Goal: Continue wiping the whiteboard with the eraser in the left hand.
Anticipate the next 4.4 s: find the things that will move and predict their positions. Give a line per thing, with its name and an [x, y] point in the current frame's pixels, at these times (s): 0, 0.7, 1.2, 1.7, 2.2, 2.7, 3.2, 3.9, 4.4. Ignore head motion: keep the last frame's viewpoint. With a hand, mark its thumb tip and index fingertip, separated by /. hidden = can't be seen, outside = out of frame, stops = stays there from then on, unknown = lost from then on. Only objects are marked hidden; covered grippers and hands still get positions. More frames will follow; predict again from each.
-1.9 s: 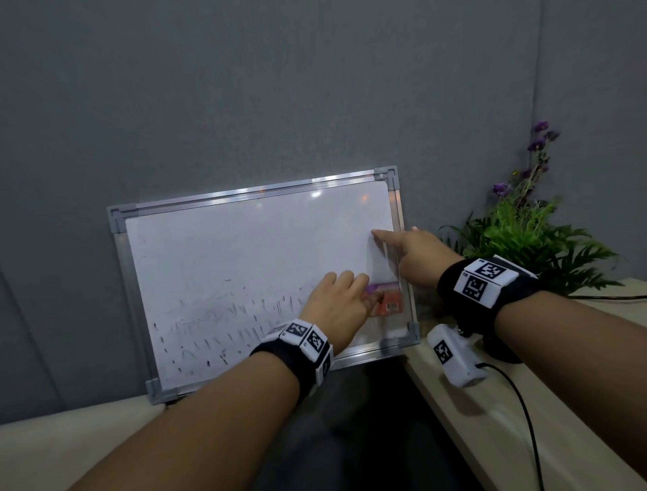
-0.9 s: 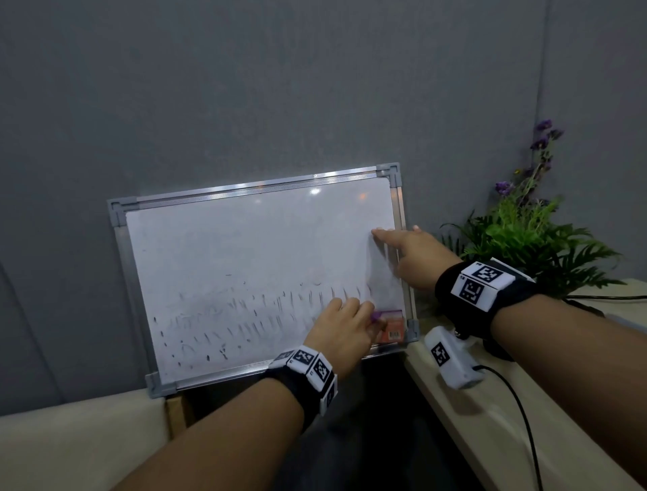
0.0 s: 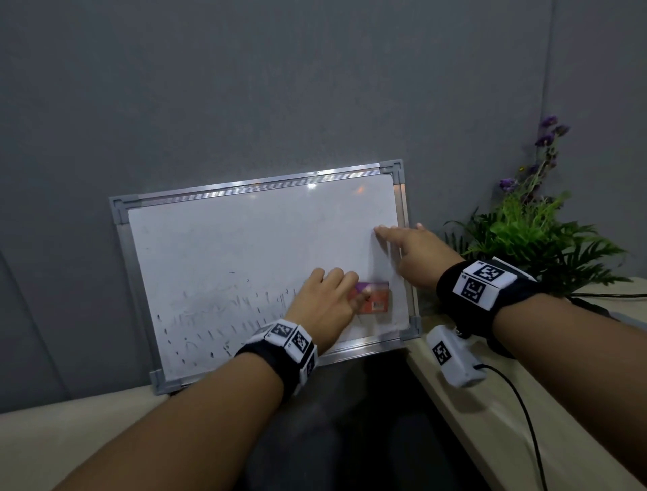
orange and purple eraser: [368, 299] [363, 319] [339, 330] [320, 311] [318, 295] [297, 289] [276, 284] [262, 300] [236, 262]
left hand: [345, 308]/[366, 288] [338, 326]/[359, 309] [311, 344]/[337, 322] [293, 324]/[318, 300] [292, 312]/[317, 288] [274, 306]/[299, 280] [251, 305]/[277, 275] [235, 321]/[262, 290] [215, 284]/[233, 251]
right hand: [406, 256]/[378, 222] [408, 256]/[376, 224] [405, 257]/[372, 227] [347, 277]/[330, 246] [362, 283]/[329, 250] [368, 281]/[330, 248] [365, 280]/[330, 249] stops

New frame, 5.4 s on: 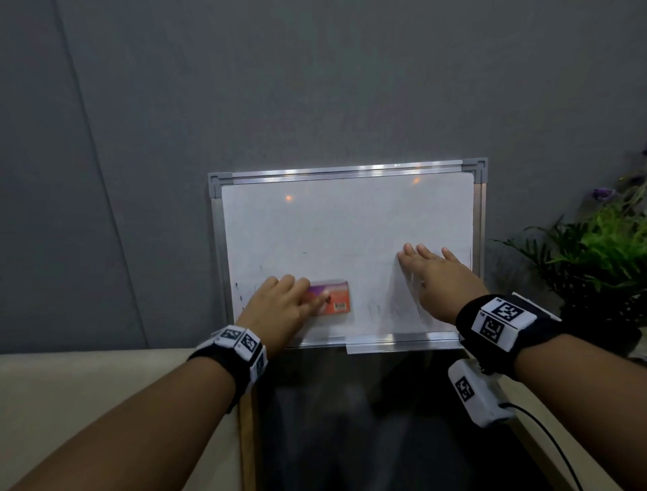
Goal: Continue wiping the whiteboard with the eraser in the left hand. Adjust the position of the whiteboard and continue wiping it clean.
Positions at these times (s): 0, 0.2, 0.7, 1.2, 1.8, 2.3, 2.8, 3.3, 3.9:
orange and purple eraser: [322, 299] [330, 322] [311, 301] [292, 256] [276, 269] [282, 321] [279, 272] [306, 301] [313, 289]
metal-framed whiteboard: [350, 258] [350, 258] [350, 258] [350, 258] [350, 258] [350, 258] [340, 313] [345, 313] [348, 310]
left hand: [301, 318]/[324, 294] [306, 335]/[333, 316] [287, 318]/[310, 291] [271, 275]/[291, 244] [252, 284]/[276, 258] [254, 334]/[284, 311] [267, 288]/[274, 269] [291, 327]/[289, 289] [306, 314]/[291, 286]
right hand: [431, 275]/[400, 242] [433, 274]/[400, 243] [428, 265]/[409, 233] [426, 267]/[407, 235] [424, 265]/[408, 236] [426, 267]/[408, 235] [392, 277]/[387, 241] [399, 277]/[388, 241] [401, 274]/[393, 245]

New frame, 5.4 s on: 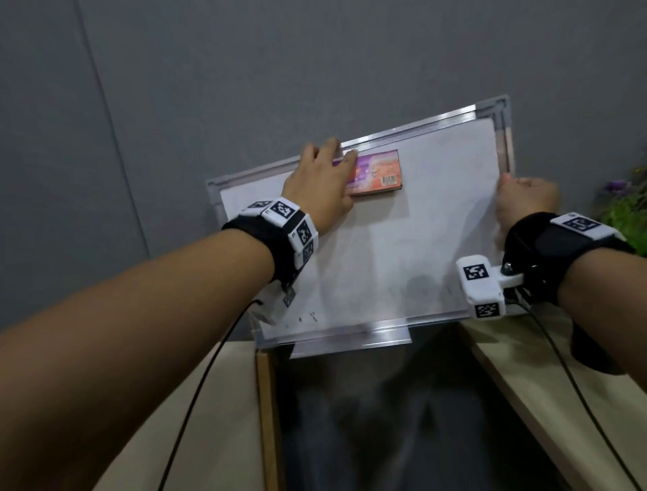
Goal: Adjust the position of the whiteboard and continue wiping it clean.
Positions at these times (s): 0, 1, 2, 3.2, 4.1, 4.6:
orange and purple eraser: [370, 173] [378, 198] [326, 317] [428, 304] [361, 316] [344, 342]
metal-framed whiteboard: [372, 231] [366, 255] stops
left hand: [343, 197]/[348, 155] [353, 212]/[362, 175] [295, 328]/[312, 293] [398, 315]/[414, 284] [348, 330]/[348, 307] [332, 351]/[336, 336]
right hand: [498, 172]/[492, 189] [491, 222]/[483, 227] [477, 265]/[498, 238] [495, 317]/[497, 298] [488, 325]/[485, 308] [448, 351]/[441, 336]

